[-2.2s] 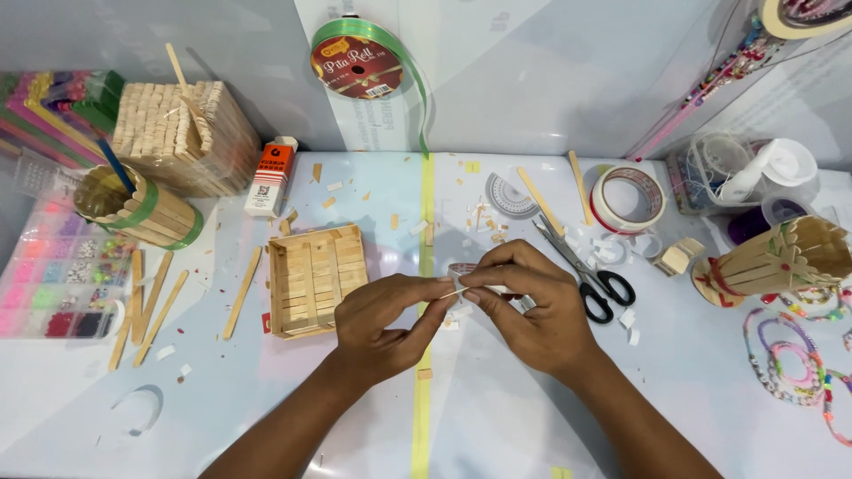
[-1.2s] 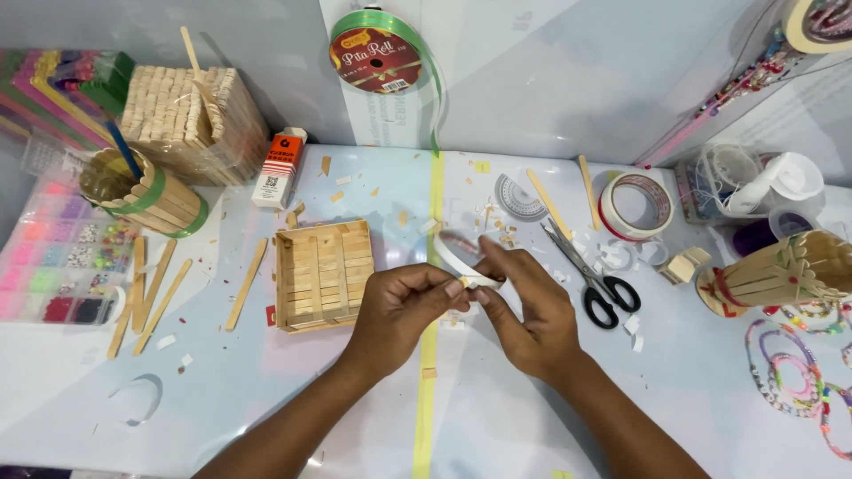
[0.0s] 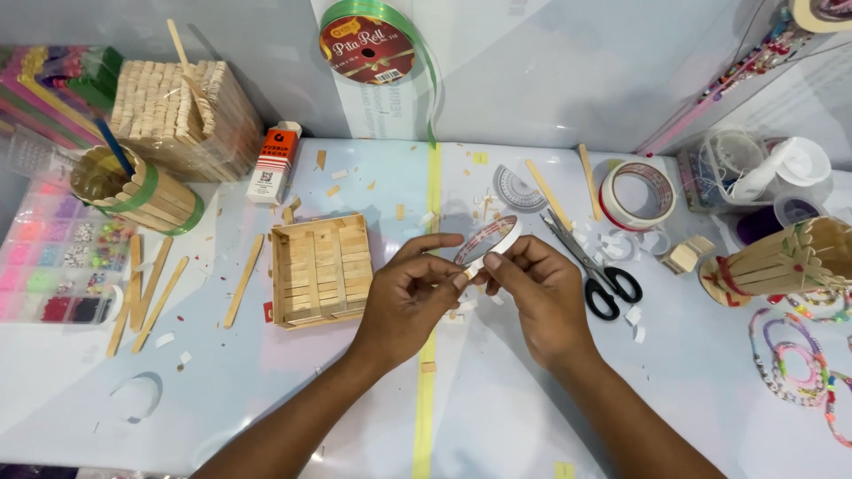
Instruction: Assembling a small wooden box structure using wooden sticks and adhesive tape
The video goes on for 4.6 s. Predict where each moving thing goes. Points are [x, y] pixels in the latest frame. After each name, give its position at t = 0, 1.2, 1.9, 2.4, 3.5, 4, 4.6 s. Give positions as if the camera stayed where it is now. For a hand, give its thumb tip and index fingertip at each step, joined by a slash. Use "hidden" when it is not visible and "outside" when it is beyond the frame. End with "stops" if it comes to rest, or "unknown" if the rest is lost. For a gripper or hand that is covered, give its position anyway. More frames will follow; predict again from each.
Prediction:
thin roll of white double-sided tape: [487, 246] [460, 226] [458, 226] [457, 225] [476, 238] [474, 237] [470, 234]
black-handled scissors: [591, 269] [590, 269] [601, 291] [605, 322] [515, 320] [510, 317] [506, 316]
short wooden stick piece: [471, 270] [456, 262] [455, 267] [457, 265] [466, 277] stops
right hand: [492, 259]/[491, 263] [604, 301]/[610, 272] [615, 327]/[614, 291] [615, 359]/[594, 319] [523, 352]/[499, 325] [522, 349]/[497, 315] [520, 349]/[496, 312]

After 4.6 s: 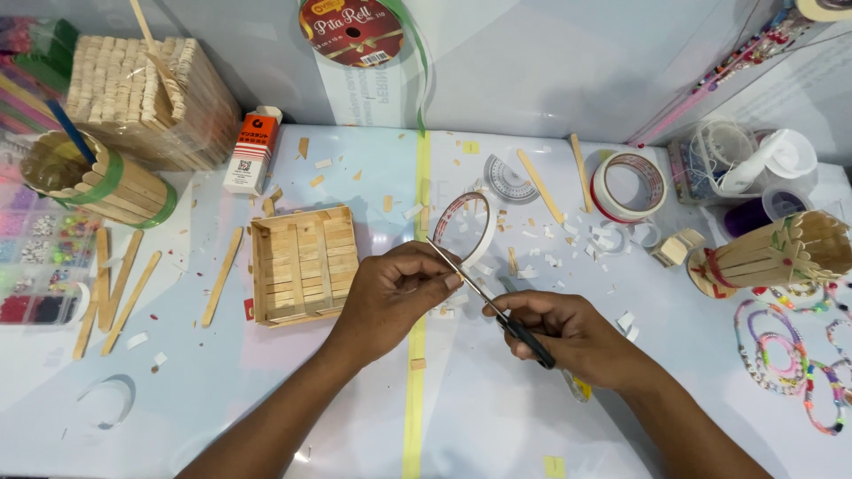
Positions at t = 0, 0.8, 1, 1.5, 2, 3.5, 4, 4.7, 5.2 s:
thin roll of white double-sided tape: [462, 229] [464, 230] [459, 228] [459, 259] stops
black-handled scissors: [499, 313] [546, 303] [561, 269] [572, 275] [535, 288] [534, 258] stops
yellow and clear utility knife: [570, 375] [570, 375] [570, 375] [570, 375] [570, 375] [570, 375] [570, 375] [570, 375] [515, 316]
short wooden stick piece: [455, 273] hidden hidden hidden [445, 256] [456, 308] [462, 317] [447, 256] [442, 251]
left hand: [456, 280]/[462, 280] [455, 280]/[458, 283] [452, 281]/[455, 280] [445, 295]/[450, 294] [442, 264]/[447, 258] [460, 298]/[463, 305] [465, 310]/[470, 321] [432, 268]/[443, 266] [431, 261]/[444, 262]
right hand: [512, 345]/[488, 308] [589, 337]/[535, 301] [565, 305]/[558, 271] [582, 304]/[584, 275] [531, 327]/[530, 289] [457, 304]/[452, 286] [458, 309]/[449, 299] [516, 298]/[522, 282] [536, 309]/[532, 292]

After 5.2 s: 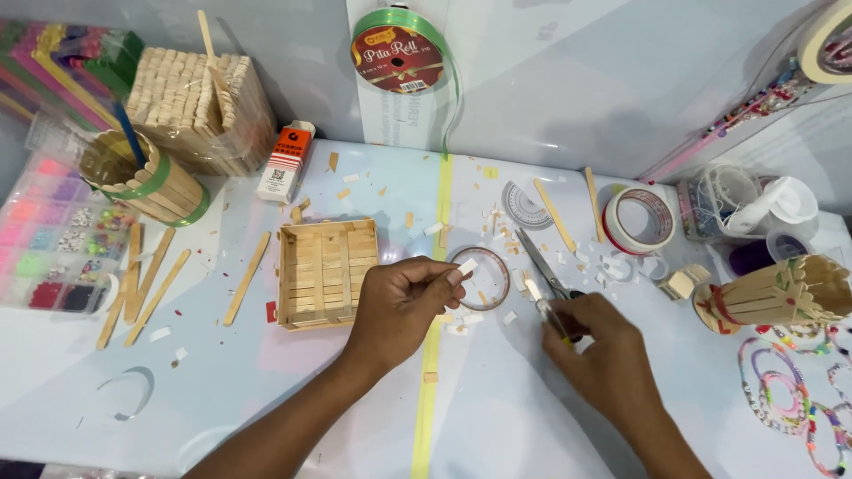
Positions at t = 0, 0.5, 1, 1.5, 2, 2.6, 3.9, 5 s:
yellow and clear utility knife: [558, 325] [562, 286] [547, 287] [569, 286] [576, 291] [574, 279] [443, 357] [557, 323]
short wooden stick piece: [466, 267] [472, 276] [478, 274] [476, 282] [471, 281] [471, 268] [483, 313] [486, 298]
left hand: [456, 277]/[466, 279] [462, 282]/[472, 282] [462, 283]/[475, 286] [468, 283]/[484, 281] [463, 284]/[476, 285] [456, 278]/[470, 276] [481, 303]/[485, 316] [479, 299]/[483, 286]
right hand: [550, 331]/[546, 314] [504, 286]/[487, 273] [488, 292]/[477, 268] [497, 284]/[481, 272] [497, 295]/[488, 260] [509, 280]/[491, 264] [490, 305]/[486, 307] [489, 297]/[496, 287]

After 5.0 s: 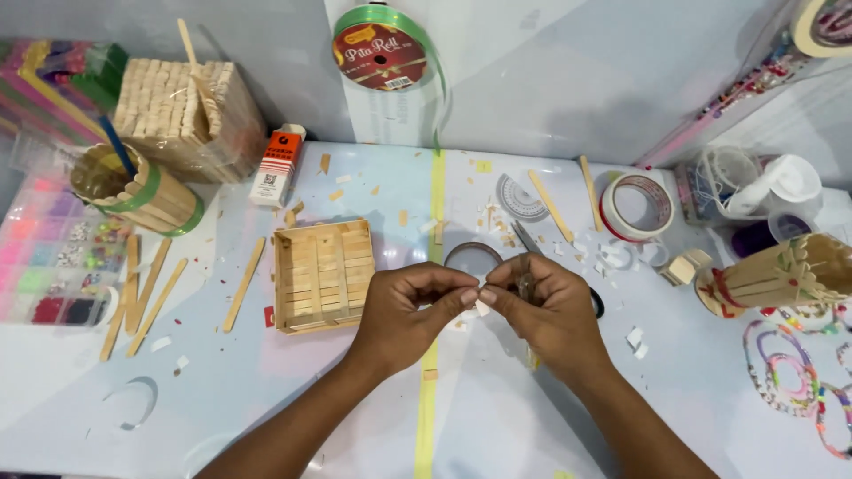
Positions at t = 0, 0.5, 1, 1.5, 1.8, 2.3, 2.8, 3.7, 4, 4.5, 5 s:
yellow and clear utility knife: [528, 317] [538, 300] [540, 290] [511, 305] [511, 305] [520, 319] [528, 333] [557, 316] [553, 316] [551, 311] [546, 310]
square popsicle-stick box: [324, 275] [324, 275] [324, 275] [324, 275] [324, 275] [324, 275] [324, 275] [357, 254] [360, 287] [377, 273] [384, 273]
short wooden stick piece: [481, 291] [481, 283] [485, 290] [475, 271] [479, 274] [479, 279] [487, 296] [517, 269] [513, 270] [510, 272] [504, 273]
left hand: [473, 293]/[477, 280] [467, 291]/[468, 265] [468, 294]/[478, 296] [464, 280]/[476, 282] [469, 280]/[478, 277] [467, 283]/[482, 281] [481, 293]/[490, 292] [295, 237]/[318, 205] [309, 252]/[295, 246] [325, 242]/[335, 242] [345, 285]/[331, 225]
right hand: [484, 291]/[491, 280] [502, 285]/[503, 254] [499, 289]/[499, 262] [490, 287]/[467, 259] [488, 285]/[468, 263] [496, 279]/[477, 272] [491, 286]/[492, 289] [532, 264]/[523, 264] [528, 265]/[522, 268] [524, 264]/[516, 269] [517, 265]/[511, 268]

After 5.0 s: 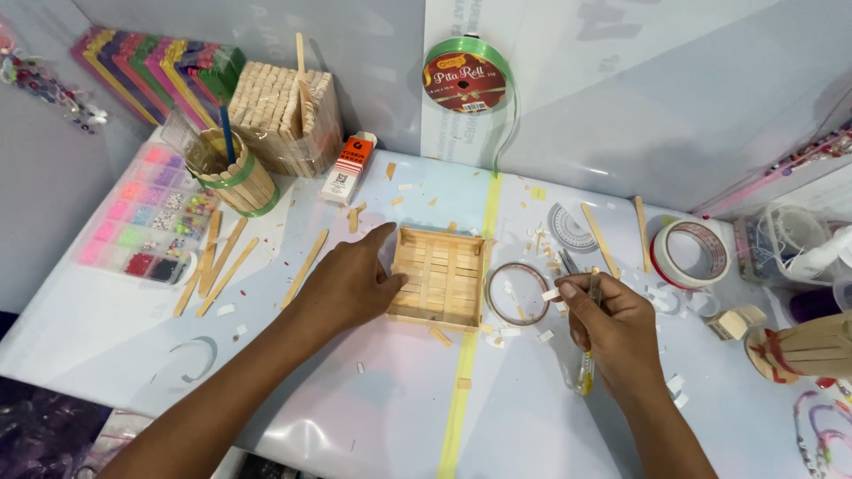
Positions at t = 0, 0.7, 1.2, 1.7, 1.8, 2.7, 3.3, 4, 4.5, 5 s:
yellow and clear utility knife: [590, 335] [575, 322] [563, 322] [554, 376] [553, 358] [571, 343] stops
short wooden stick piece: [551, 294] [529, 287] [515, 273] [524, 322] [523, 320] [517, 301] [519, 304] [523, 307] [523, 305] [521, 299]
left hand: [400, 282]/[393, 225] [419, 243]/[432, 225] [512, 294]/[518, 264] [520, 317]/[533, 316] [520, 310]/[525, 306] [513, 307]/[508, 296] [513, 310]/[510, 297] [517, 307]/[518, 300] [522, 311]/[523, 297] [523, 315]/[522, 273]
right hand: [566, 288]/[559, 291] [545, 280]/[537, 280] [524, 286]/[516, 285] [528, 315]/[522, 316] [533, 306]/[527, 322] [528, 322]/[522, 296] [530, 322]/[523, 299] [532, 321]/[522, 301] [531, 313]/[528, 293] [533, 314]/[529, 296]

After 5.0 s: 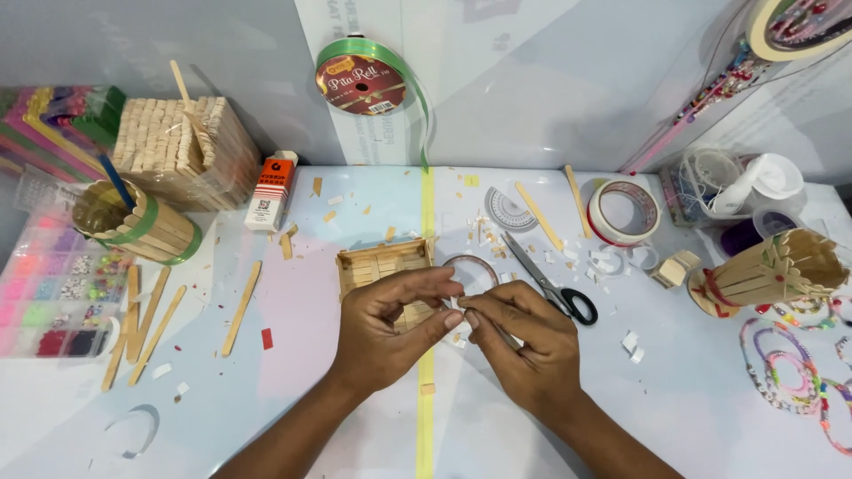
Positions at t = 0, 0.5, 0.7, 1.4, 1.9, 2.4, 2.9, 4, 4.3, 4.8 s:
yellow and clear utility knife: [511, 335] [513, 340] [514, 339] [510, 336] [509, 349] [517, 344] hidden hidden hidden [524, 351]
short wooden stick piece: [455, 302] [451, 303] [452, 303] [455, 299] [460, 309] [452, 305] [412, 260] [430, 272] [429, 267] [440, 259]
small white tape backing strip: hidden hidden hidden [461, 307] [470, 298] [484, 275] hidden hidden hidden hidden
left hand: [460, 318]/[452, 274] [454, 316]/[446, 265] [455, 317]/[448, 266] [461, 319]/[445, 262] [461, 329]/[451, 265] [452, 328]/[445, 256] [404, 277]/[396, 220] [431, 293]/[421, 238] [425, 285]/[417, 237] [336, 231]/[343, 211]
right hand: [470, 315]/[462, 297] [471, 324]/[462, 299] [472, 323]/[462, 299] [470, 315]/[462, 297] [485, 304]/[470, 291] [502, 284]/[489, 267] [509, 301]/[499, 288] [443, 289]/[440, 282] [445, 276]/[445, 275] [458, 260]/[453, 252]

